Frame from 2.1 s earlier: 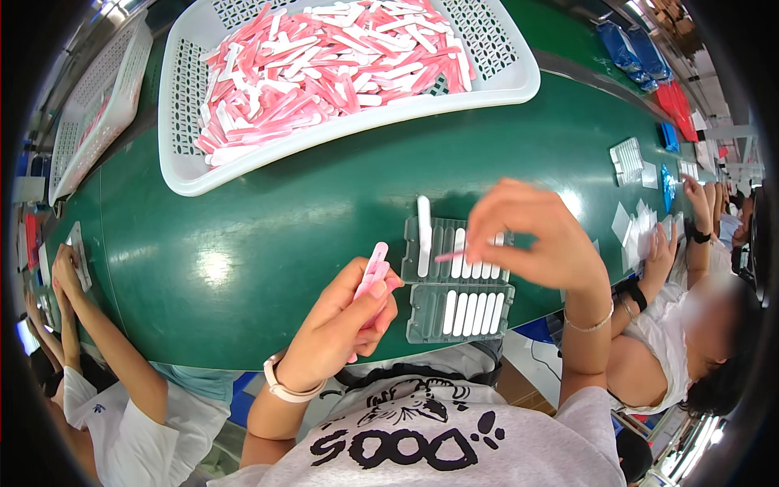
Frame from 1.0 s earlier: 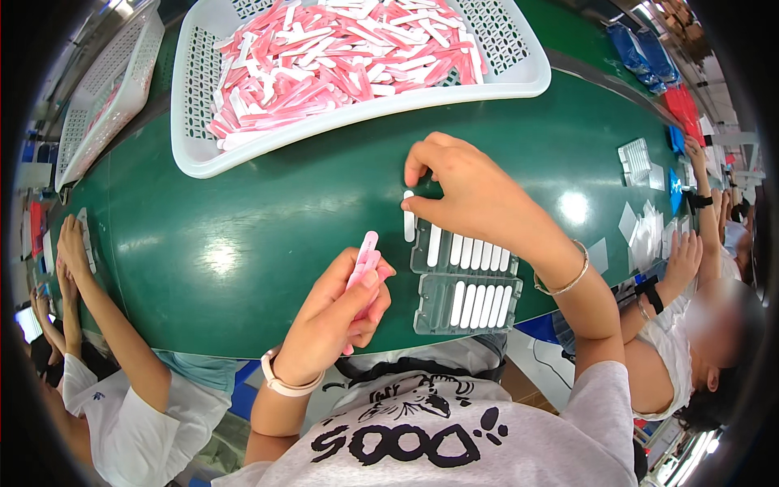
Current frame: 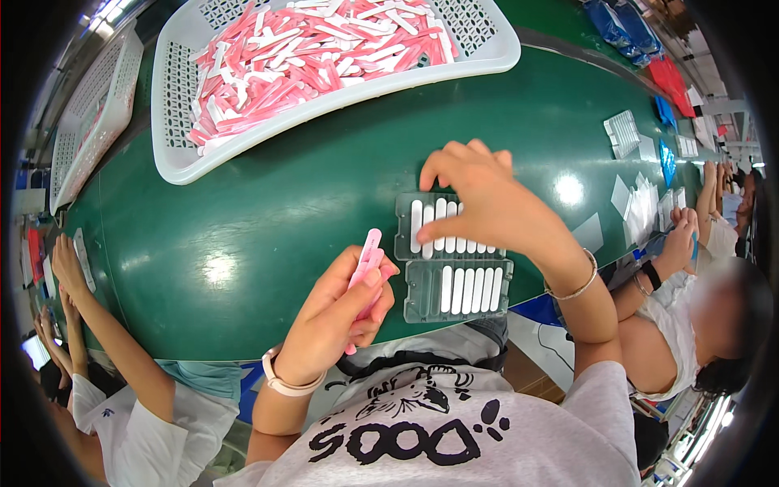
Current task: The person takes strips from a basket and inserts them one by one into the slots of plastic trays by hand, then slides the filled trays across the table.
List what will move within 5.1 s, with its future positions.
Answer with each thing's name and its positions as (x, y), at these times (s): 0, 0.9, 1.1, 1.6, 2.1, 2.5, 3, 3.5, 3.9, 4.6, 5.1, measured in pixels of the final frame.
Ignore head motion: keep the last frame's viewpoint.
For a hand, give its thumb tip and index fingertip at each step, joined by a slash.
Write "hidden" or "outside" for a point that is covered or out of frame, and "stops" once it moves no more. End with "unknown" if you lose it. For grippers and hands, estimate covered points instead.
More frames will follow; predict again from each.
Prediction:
bunch of pink and white strips: (368, 264) (404, 276) (428, 283) (473, 306) (333, 302) (325, 299) (339, 293) (345, 285) (343, 290) (343, 285) (333, 282)
pink and white strip: hidden hidden hidden (505, 279) (432, 291) (432, 290) (433, 297) (441, 296) (443, 287) (437, 288) (437, 288)
left hand: (372, 268)/(389, 272) (411, 271)/(418, 275) (434, 278)/(438, 280) (488, 308)/(471, 299) (307, 259)/(341, 251) (308, 258)/(333, 255) (327, 253)/(355, 246) (336, 244)/(361, 238) (330, 249)/(357, 241) (325, 237)/(350, 235) (320, 242)/(348, 236)
right hand: (426, 232)/(436, 192) (434, 228)/(427, 201) (440, 229)/(432, 203) (517, 274)/(504, 279) (436, 337)/(439, 323) (442, 327)/(443, 315) (437, 329)/(439, 316) (447, 330)/(455, 331) (427, 343)/(439, 303) (424, 333)/(426, 330) (443, 313)/(449, 309)

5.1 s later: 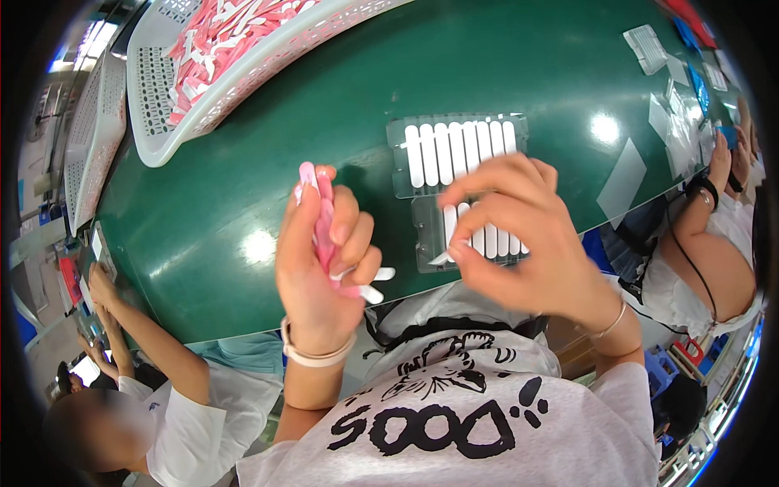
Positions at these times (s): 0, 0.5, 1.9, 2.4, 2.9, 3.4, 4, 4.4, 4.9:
bunch of pink and white strips: (324, 229) (369, 299) (344, 190) (411, 147) (245, 207) (330, 239) (382, 224) (449, 225) (437, 246)
clear slotted plastic tray: (459, 153) (459, 153) (603, 165) (589, 63) (589, 63) (589, 63) (589, 63) hidden hidden
clear slotted plastic tray: (645, 49) (645, 49) (645, 49) (630, 49) (526, 121) (445, 216) (452, 203) stops
pink and white strip: (442, 258) (441, 242) hidden hidden hidden hidden hidden hidden hidden
pink and white strip: hidden hidden hidden hidden hidden hidden (493, 202) (519, 225) (501, 193)
left hand: (304, 185)/(333, 173) (385, 300)/(394, 282) (361, 185)/(363, 181) (426, 137)/(430, 142) (214, 149)/(238, 144) (290, 188)/(303, 177) (362, 174)/(413, 174) (472, 221)/(484, 243) (444, 248)/(463, 268)
right hand: (465, 257)/(471, 251) (467, 257)/(472, 180) (614, 200)/(628, 137) (643, 61)/(632, 22) (554, 166)/(553, 43) (451, 276)/(437, 234) (521, 201)/(522, 201) (536, 209)/(536, 198) (501, 178)/(508, 152)

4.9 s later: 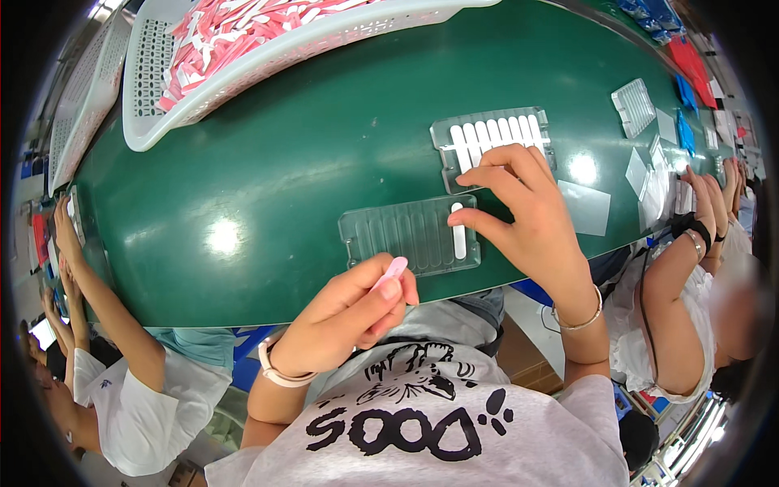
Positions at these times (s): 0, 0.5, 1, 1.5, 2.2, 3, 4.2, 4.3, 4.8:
bunch of pink and white strips: (389, 275) (386, 303) (379, 286) (382, 287) (382, 286) (369, 272) (361, 289) (365, 294) (341, 276)
pink and white strip: hidden (461, 220) (432, 230) stops
pink and white strip: hidden hidden hidden (459, 257) (441, 228) stops
pink and white strip: hidden hidden hidden hidden (427, 275) (401, 267) (408, 238) stops
left hand: (395, 279)/(412, 298) (395, 279)/(425, 293) (397, 284)/(419, 261) (415, 288)/(426, 292) (413, 283)/(415, 285) (391, 272)/(395, 275) (378, 276)/(390, 284) (390, 284)/(402, 295) (358, 268)/(366, 277)
right hand: (462, 216)/(473, 192) (474, 237)/(480, 225) (446, 275)/(454, 253) (477, 260)/(478, 245) (447, 277)/(451, 252) (461, 290)/(467, 246) (418, 294)/(418, 268) (411, 288)/(410, 271) (408, 282)/(403, 263)

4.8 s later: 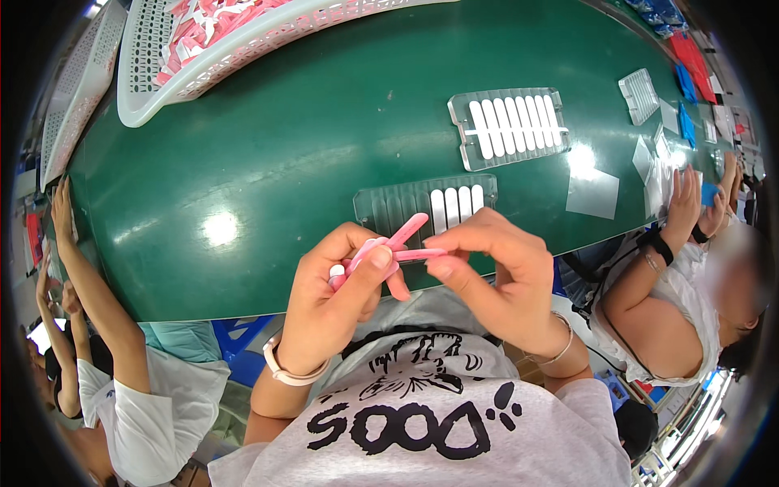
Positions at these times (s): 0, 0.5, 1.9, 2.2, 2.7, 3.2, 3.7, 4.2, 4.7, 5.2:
bunch of pink and white strips: (363, 259) (328, 246) (361, 267) (363, 269) (363, 303) (388, 302) (338, 297) (343, 274) (355, 262) (436, 225)
clear slotted plastic tray: (509, 127) (509, 127) (509, 127) (509, 127) (509, 127) (509, 127) (509, 127) (517, 128) (556, 191) (599, 107)
pink and white strip: (419, 254) (430, 222) hidden (431, 211) stops
pink and white strip: (408, 230) (352, 216) (417, 213) stops
pink and white strip: hidden hidden (388, 254) (410, 259) (403, 217) stops
pink and white strip: hidden hidden hidden hidden hidden (389, 277) (393, 232) (387, 212) stops
left hand: (382, 250)/(389, 261) (337, 233)/(351, 245) (378, 266)/(388, 264) (370, 259)/(385, 267) (357, 295)/(396, 290) (373, 297)/(403, 300) (330, 294)/(340, 289) (329, 270)/(346, 260) (355, 256)/(374, 253) (425, 185)/(453, 206)
right hand: (436, 263)/(431, 243) (439, 270)/(445, 248) (405, 258)/(397, 241) (420, 259)/(407, 242) (413, 214)/(413, 174) (400, 284)/(402, 272) (410, 285)/(401, 266) (507, 190)/(502, 106) (557, 214)/(540, 142) (642, 111)/(631, 69)

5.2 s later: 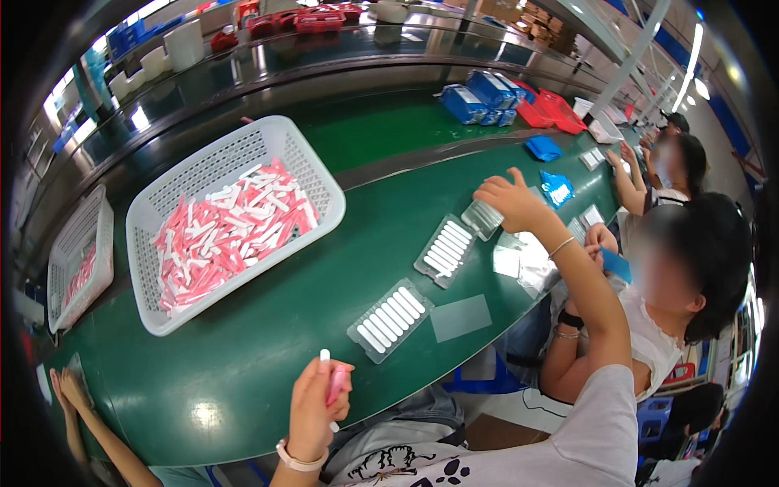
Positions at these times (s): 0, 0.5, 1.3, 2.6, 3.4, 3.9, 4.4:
bunch of pink and white strips: (335, 382) (300, 422) (357, 432) (339, 434) (336, 418) (326, 426) (314, 425)
clear slotted plastic tray: (484, 217) (307, 377) (327, 382) stops
pink and white strip: hidden hidden (381, 411) (349, 372) stops
pink and white strip: hidden hidden hidden hidden (362, 409) (353, 406) (354, 368)
left hand: (320, 363)/(343, 370) (285, 413)/(308, 407) (366, 422)/(386, 425) (350, 423)/(356, 432) (344, 412)/(358, 411) (340, 419)/(344, 415) (319, 426)/(330, 413)
right hand: (501, 213)/(475, 189) (352, 384)/(305, 340) (395, 400)/(393, 398) (445, 468)/(444, 458) (379, 399)/(369, 390) (370, 403)/(355, 392) (376, 396)/(366, 384)

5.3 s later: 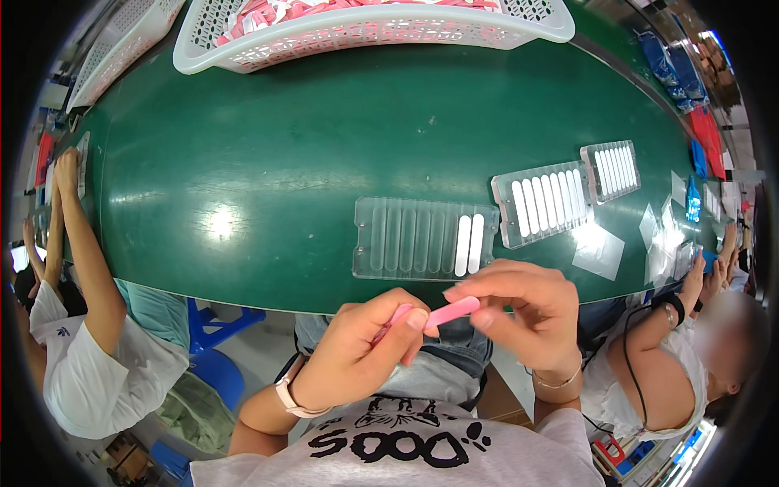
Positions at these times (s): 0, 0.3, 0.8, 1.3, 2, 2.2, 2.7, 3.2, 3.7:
bunch of pink and white strips: (394, 323) (394, 317) (384, 318) (384, 308) (380, 311) (388, 312) (356, 311) (361, 297) (362, 320)
pink and white strip: (453, 312) (455, 256) (444, 245) stops
pink and white strip: hidden hidden (406, 311) (437, 301) (436, 241) stops
pink and white strip: hidden hidden hidden hidden hidden hidden hidden (378, 283) (404, 306)
left hand: (419, 312)/(429, 331) (401, 314)/(414, 339) (399, 316)/(405, 301) (402, 309)/(418, 302) (377, 324)/(404, 324) (388, 317)/(413, 334) (361, 304)/(398, 293) (362, 293)/(382, 301) (386, 314)/(398, 329)
right hand: (471, 304)/(464, 293) (465, 248)/(467, 235) (430, 327)/(423, 309) (466, 298)/(467, 274) (447, 221)/(457, 203) (431, 261)/(432, 237) (447, 258)/(449, 246) (434, 299)/(456, 253) (416, 315)/(401, 285)

